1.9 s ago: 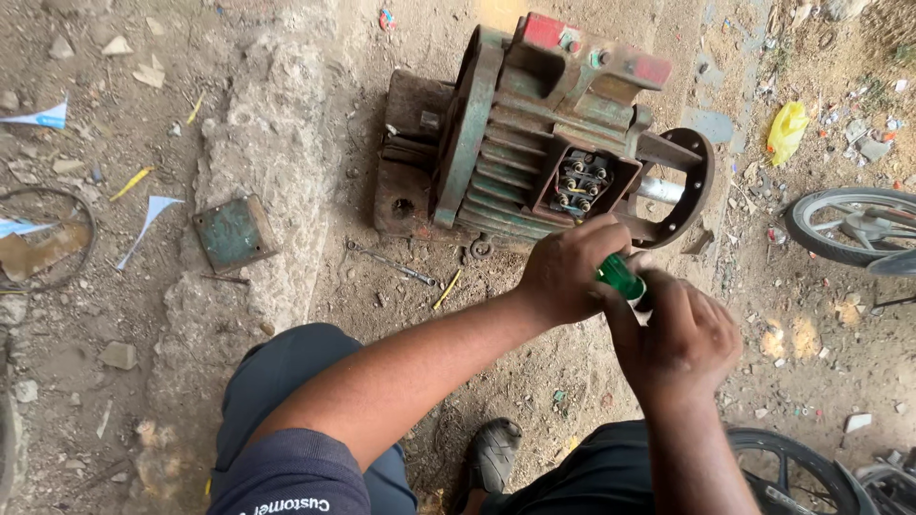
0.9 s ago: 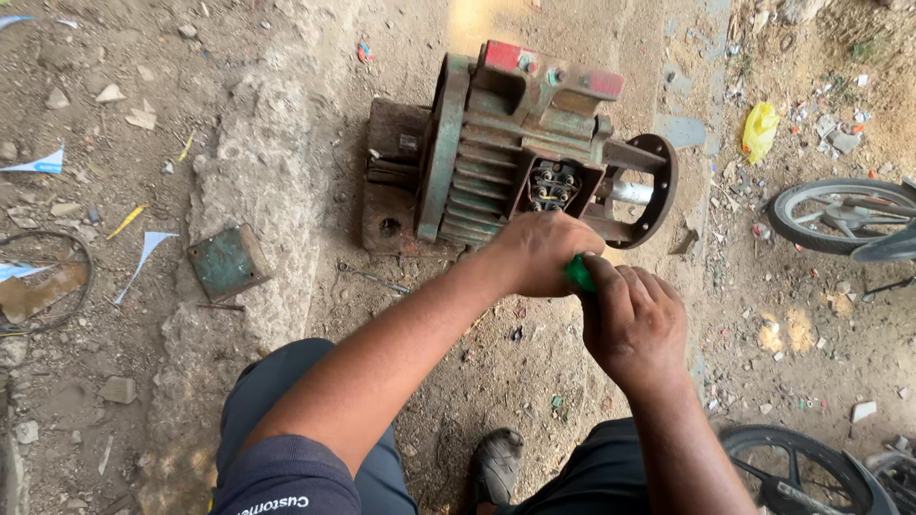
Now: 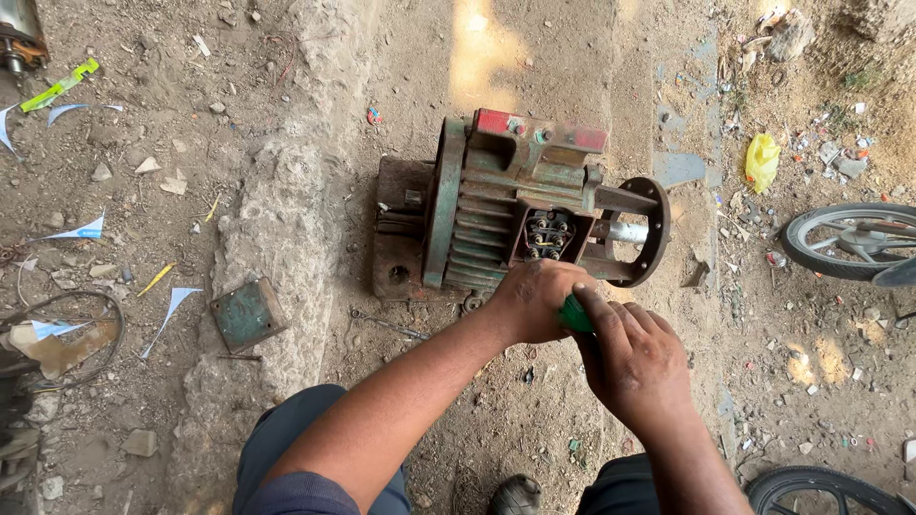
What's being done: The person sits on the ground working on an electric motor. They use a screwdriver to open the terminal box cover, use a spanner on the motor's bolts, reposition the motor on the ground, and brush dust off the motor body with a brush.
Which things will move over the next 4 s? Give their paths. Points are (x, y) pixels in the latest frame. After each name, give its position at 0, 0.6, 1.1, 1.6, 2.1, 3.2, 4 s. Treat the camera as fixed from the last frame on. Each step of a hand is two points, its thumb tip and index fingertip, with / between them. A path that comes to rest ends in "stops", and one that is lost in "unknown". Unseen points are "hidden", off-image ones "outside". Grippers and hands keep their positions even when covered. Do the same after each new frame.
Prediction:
green-handled screwdriver: (572, 308) (566, 314) (667, 330) (547, 308) (580, 291) (472, 348) (419, 356)
long rusty screw: (240, 358) (240, 358) (240, 358) (240, 358) (240, 358) (240, 358) (384, 357)
left hand: (593, 313)/(576, 299) (582, 324)/(567, 300) (516, 264)/(524, 197) (520, 274)/(532, 224) (520, 269)/(527, 216) (216, 368)/(209, 360) (363, 362)/(375, 359)
right hand: (577, 326)/(584, 298) (567, 325)/(578, 305) (647, 306)/(667, 295) (537, 316)/(538, 267) (557, 286)/(563, 266) (465, 362)/(463, 346) (420, 366)/(404, 340)

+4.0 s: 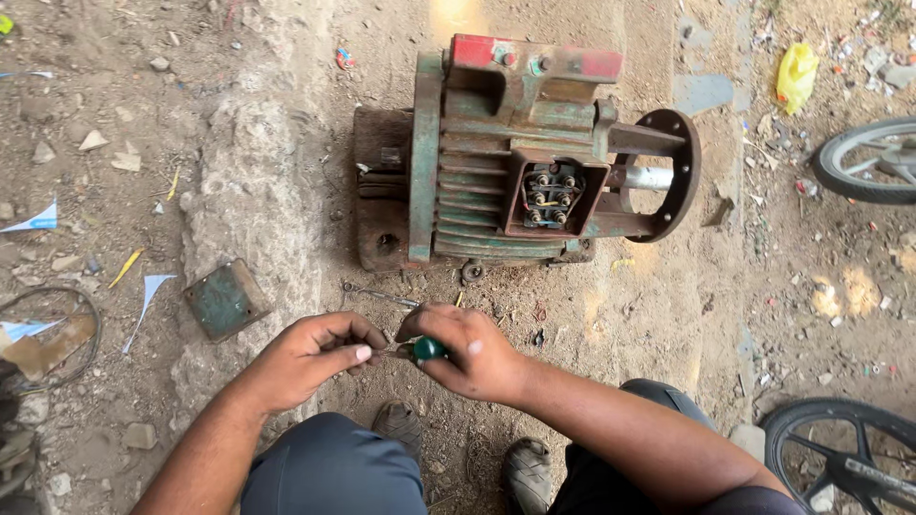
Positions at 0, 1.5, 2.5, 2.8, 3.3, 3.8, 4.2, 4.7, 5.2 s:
green-handled screwdriver: (421, 349) (573, 336) (590, 280) (589, 268) (584, 230) (592, 224) (592, 226) (664, 278) (616, 278)
square green metal terminal box cover: (226, 300) (259, 230) (513, 286) (523, 243) (547, 197) (540, 195) (543, 194) (562, 198) (557, 197)
long rusty screw: (384, 352) (539, 297) hidden hidden hidden hidden hidden (657, 211) (619, 206)
left hand: (365, 353)/(378, 348) (257, 204)/(318, 205) (465, 231)/(477, 249) (452, 201)/(478, 210) (518, 188)/(497, 157) (508, 190)/(485, 153) (520, 206)/(505, 133) (525, 217)/(516, 131) (525, 219)/(526, 143)
right hand: (424, 359)/(403, 334) (551, 334)/(550, 312) (568, 278)/(569, 272) (545, 267)/(560, 243) (556, 214)/(579, 195) (556, 212)/(580, 192) (560, 213)/(574, 197) (637, 238)/(648, 226) (596, 246)/(603, 232)

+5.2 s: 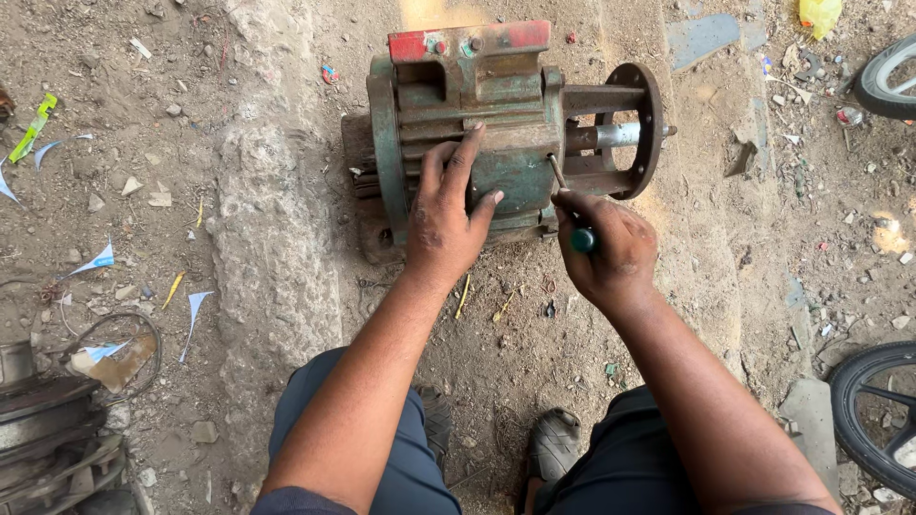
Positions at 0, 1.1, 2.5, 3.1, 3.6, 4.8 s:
green-handled screwdriver: (582, 240) (566, 196) (567, 188) (549, 185) (572, 210) (586, 218)
square green metal terminal box cover: (514, 173) (512, 172) (510, 169) (510, 170) (510, 171) (512, 196)
long rusty screw: (557, 172) (549, 161) (550, 156) (552, 161) (553, 165) (554, 253)
left hand: (498, 199)/(480, 129) (498, 201)/(482, 133) (494, 215)/(467, 127) (494, 220)/(473, 134) (496, 222)/(478, 133) (477, 213)/(479, 177)
right hand: (562, 213)/(562, 199) (549, 173)/(554, 157) (549, 167)/(559, 154) (536, 164)/(553, 154) (557, 191)/(572, 173) (564, 221)/(561, 191)

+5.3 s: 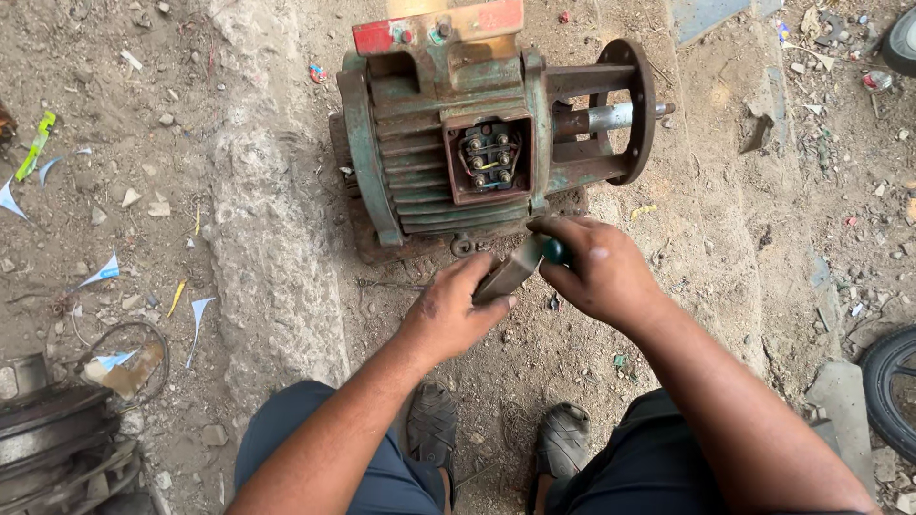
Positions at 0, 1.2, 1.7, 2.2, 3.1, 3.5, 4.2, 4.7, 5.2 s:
green-handled screwdriver: (552, 252) (562, 198) (568, 156) (623, 159) (608, 185) (562, 175) (584, 174) (580, 155) (573, 160)
square green metal terminal box cover: (511, 270) (489, 206) (493, 168) (504, 166) (516, 162) stops
left hand: (509, 304)/(494, 276) (462, 230)/(444, 207) (472, 195)/(445, 187) (481, 197)/(444, 168) (510, 223)/(481, 133) (515, 210)/(480, 135) stops
right hand: (549, 264)/(540, 226) (523, 206)/(538, 183) (525, 151)/(543, 150) (587, 151)/(581, 129) (575, 162)/(578, 155) (554, 141)/(548, 139) (561, 146)/(566, 122) (553, 139)/(559, 128) (553, 139)/(559, 129)

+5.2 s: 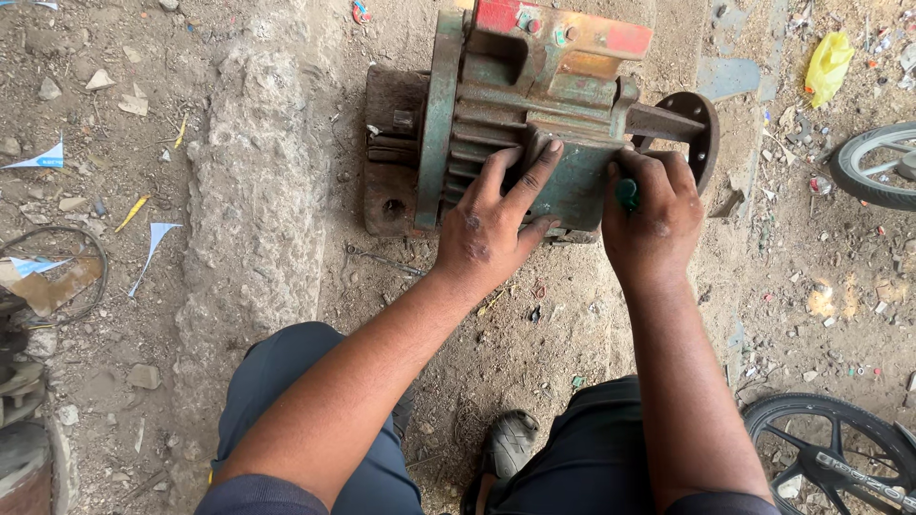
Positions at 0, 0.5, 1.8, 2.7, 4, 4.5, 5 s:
green-handled screwdriver: (625, 193) (642, 182) (688, 208) (687, 198) (694, 206) stops
square green metal terminal box cover: (571, 180) (574, 179) (621, 206) (617, 204) (625, 209) (623, 211) (623, 226)
left hand: (554, 227)/(559, 143) (541, 232)/(561, 121) (612, 265)/(585, 225) (612, 272)/(584, 224) (630, 292)/(592, 229) (622, 281)/(591, 233) (600, 252)/(583, 225)
right hand: (613, 167)/(623, 159) (619, 157)/(630, 146) (649, 189)/(661, 179) (643, 183)/(656, 170) (655, 188)/(668, 176) (657, 186)/(666, 179) (648, 196)/(668, 184)

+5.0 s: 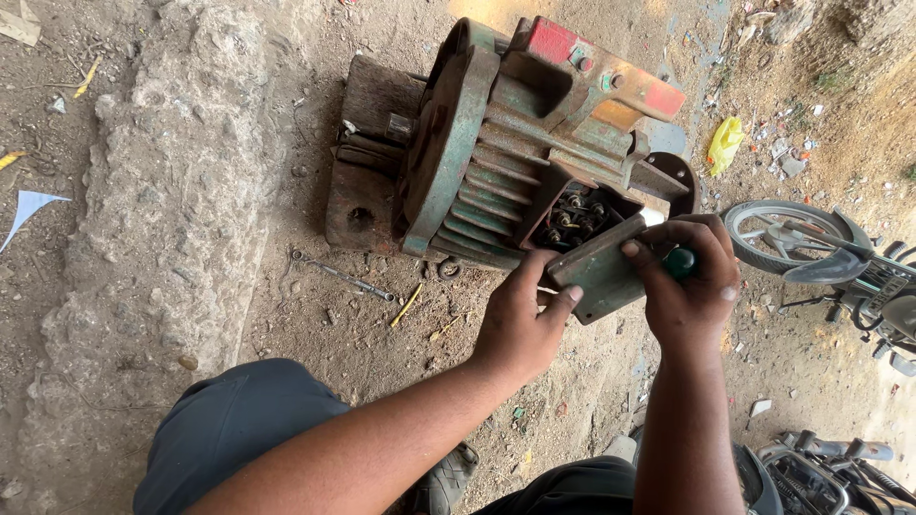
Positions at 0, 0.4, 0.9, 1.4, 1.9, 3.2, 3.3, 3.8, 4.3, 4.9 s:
green-handled screwdriver: (677, 262) (682, 252) (676, 250) (678, 252) (672, 250) (648, 231) (645, 231) (624, 239) (632, 254) (636, 242)
square green metal terminal box cover: (604, 270) (605, 267) (600, 262) (601, 265) (597, 263) (577, 221) (575, 221) (568, 220) stops
left hand: (578, 292)/(563, 263) (574, 280)/(553, 255) (569, 278)/(549, 258) (571, 285)/(551, 264) (568, 283)/(549, 265) (547, 242)/(565, 168) (552, 264)/(565, 172) (534, 271)/(565, 165) (544, 272)/(559, 167) (542, 270)/(560, 170)
right hand: (631, 245)/(654, 236) (631, 244)/(653, 235) (627, 239)/(651, 229) (625, 244)/(650, 232) (621, 242)/(644, 231) (618, 207)/(640, 211) (614, 206)/(637, 210) (606, 206)/(627, 209) (619, 219)/(628, 210) (617, 212)/(634, 200)

